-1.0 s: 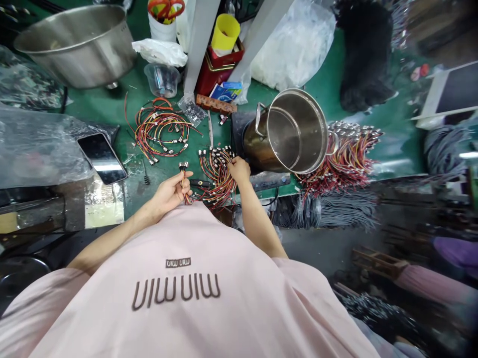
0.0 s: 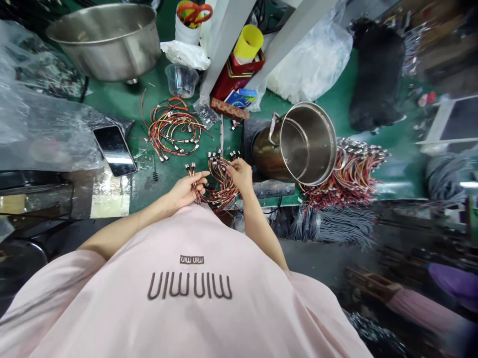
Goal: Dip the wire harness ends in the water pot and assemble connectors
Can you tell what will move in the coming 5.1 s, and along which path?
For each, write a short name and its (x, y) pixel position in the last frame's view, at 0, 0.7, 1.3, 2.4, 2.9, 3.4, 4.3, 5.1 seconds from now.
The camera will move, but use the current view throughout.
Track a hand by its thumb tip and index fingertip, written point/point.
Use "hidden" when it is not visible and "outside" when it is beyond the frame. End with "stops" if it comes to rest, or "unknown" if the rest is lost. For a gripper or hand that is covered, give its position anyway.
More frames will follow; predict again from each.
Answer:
bundle of red, yellow and black wire harnesses: (196, 187) (198, 184) (197, 185) (196, 187) (194, 184) (196, 183) (191, 178) (190, 186)
left hand: (202, 175)/(208, 174) (204, 170)/(201, 173) (200, 171)/(203, 169) (202, 173)/(203, 172) (197, 172)/(196, 172) (199, 176)/(198, 171) (184, 147)/(187, 152) (193, 162)/(196, 171)
right hand: (227, 166)/(228, 167) (204, 175)/(204, 175) (214, 168)/(212, 171) (209, 168)/(207, 168) (204, 171)/(200, 170) (202, 177)/(197, 172) (216, 200)/(212, 189) (231, 171)/(233, 173)

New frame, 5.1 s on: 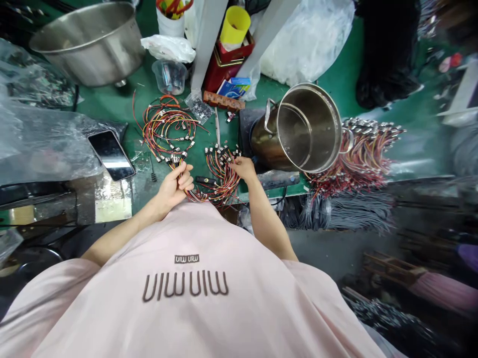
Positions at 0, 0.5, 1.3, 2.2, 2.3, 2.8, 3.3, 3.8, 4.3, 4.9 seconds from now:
left hand: (186, 160)/(190, 169) (194, 163)/(198, 164) (197, 160)/(199, 174) (198, 159)/(201, 167) (199, 162)/(201, 166) (195, 158)/(198, 166) (195, 165)/(197, 167) (201, 167)/(195, 173) (202, 167)/(198, 172) (195, 157)/(192, 170)
right hand: (230, 165)/(232, 167) (226, 159)/(224, 163) (226, 168)/(230, 170) (229, 164)/(229, 165) (225, 167)/(224, 165) (208, 178)/(205, 176) (213, 179)/(210, 178) (202, 170)/(200, 167) (201, 167)/(197, 160) (196, 173)/(188, 160)

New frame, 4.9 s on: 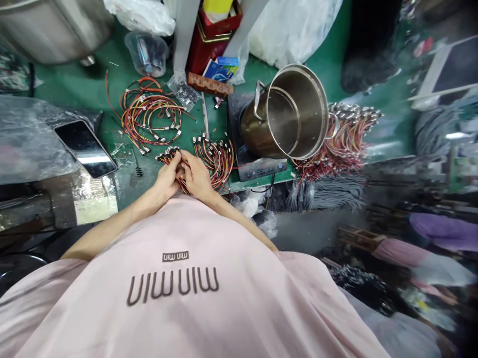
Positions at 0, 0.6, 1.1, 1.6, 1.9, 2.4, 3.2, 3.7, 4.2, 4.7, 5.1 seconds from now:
left hand: (182, 149)/(179, 163) (185, 151)/(188, 163) (181, 155)/(188, 158) (177, 154)/(180, 161) (181, 155)/(184, 163) (187, 156)/(190, 161) (187, 155)/(181, 170) (183, 151)/(182, 164) (181, 152)/(182, 165) (183, 152)/(183, 166) (182, 153)/(187, 159)
right hand: (184, 166)/(175, 152) (216, 157)/(219, 159) (196, 158)/(193, 157) (218, 161)/(216, 163) (222, 160)/(224, 159) (215, 154)/(217, 157) (185, 164)/(189, 169) (188, 164)/(186, 166) (222, 154)/(223, 160) (221, 151)/(221, 155) (197, 161)/(194, 164)

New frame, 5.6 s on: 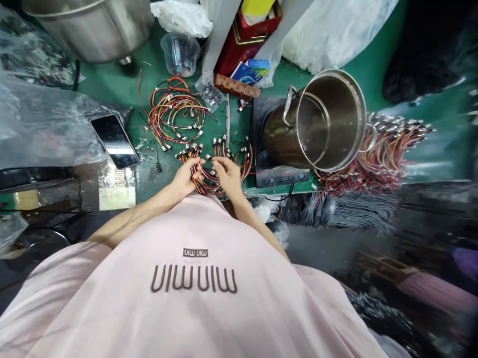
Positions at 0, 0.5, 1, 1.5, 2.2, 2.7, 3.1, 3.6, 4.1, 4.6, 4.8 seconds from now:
left hand: (201, 157)/(203, 162) (209, 161)/(203, 164) (208, 155)/(207, 164) (206, 155)/(207, 162) (213, 161)/(203, 166) (210, 162)/(200, 167) (208, 160)/(205, 160) (212, 166)/(207, 164) (210, 162)/(205, 164) (206, 159)/(200, 163) (205, 156)/(199, 164)
right hand: (213, 163)/(210, 161) (195, 160)/(192, 152) (233, 163)/(238, 164) (233, 163)/(238, 165) (207, 168)/(215, 167) (202, 171)/(214, 171) (206, 165)/(217, 166) (200, 154)/(211, 157) (201, 154)/(209, 157) (206, 160)/(206, 162) (205, 162)/(202, 163)

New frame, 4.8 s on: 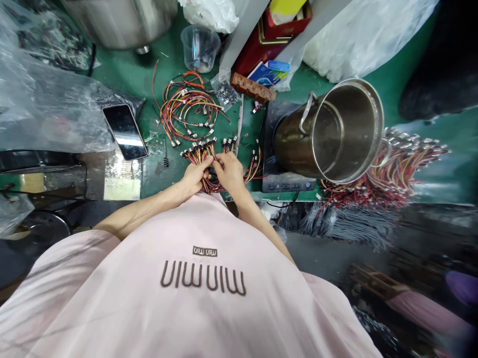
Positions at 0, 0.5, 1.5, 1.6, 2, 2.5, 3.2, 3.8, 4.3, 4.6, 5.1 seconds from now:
bundle of red, yellow and black wire harnesses: (205, 173) (203, 173) (208, 176) (208, 175) (199, 160) (186, 163) (197, 174) (198, 172) (207, 167) (204, 168) (202, 171)
left hand: (216, 156)/(209, 163) (208, 151)/(210, 156) (213, 150)/(214, 159) (212, 148)/(214, 157) (199, 125)/(205, 137) (182, 125)/(195, 137) (202, 143)/(206, 155) (204, 140)/(207, 152) (219, 147)/(221, 153) (211, 145)/(212, 151) (212, 146)/(214, 153)
right hand: (214, 161)/(211, 161) (218, 156)/(210, 150) (217, 167)/(212, 171) (216, 169)/(214, 177) (225, 171)/(224, 182) (252, 167)/(248, 167) (246, 157)/(247, 159) (241, 158)/(243, 161) (216, 151)/(222, 153) (216, 157)/(205, 153) (250, 159)/(254, 151)

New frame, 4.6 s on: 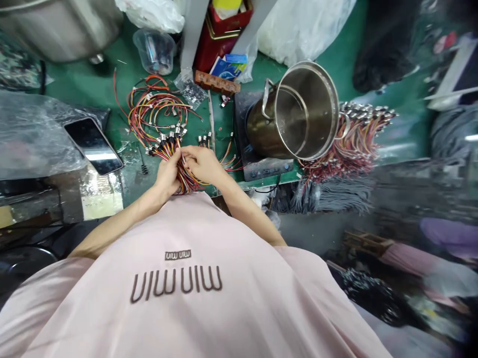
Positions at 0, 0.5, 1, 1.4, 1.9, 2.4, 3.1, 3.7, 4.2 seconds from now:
small bunch of red, yellow and black wire harnesses: (220, 157) (220, 157) (220, 157) (220, 157) (213, 159) (212, 158) (218, 151) (186, 172) (182, 176)
left hand: (183, 146)/(185, 152) (183, 147)/(187, 153) (178, 147)/(183, 154) (174, 151)/(181, 155) (175, 150)/(182, 154) (175, 149)/(181, 154) (178, 149)/(184, 156) (186, 156)/(179, 160) (188, 161)/(179, 163)
right hand: (190, 157)/(179, 155) (228, 154)/(230, 145) (235, 152)/(230, 148) (220, 151)/(217, 148) (204, 153)/(212, 153) (209, 152)/(211, 153) (227, 144)/(226, 145) (196, 164)/(199, 163) (189, 169)/(193, 170)

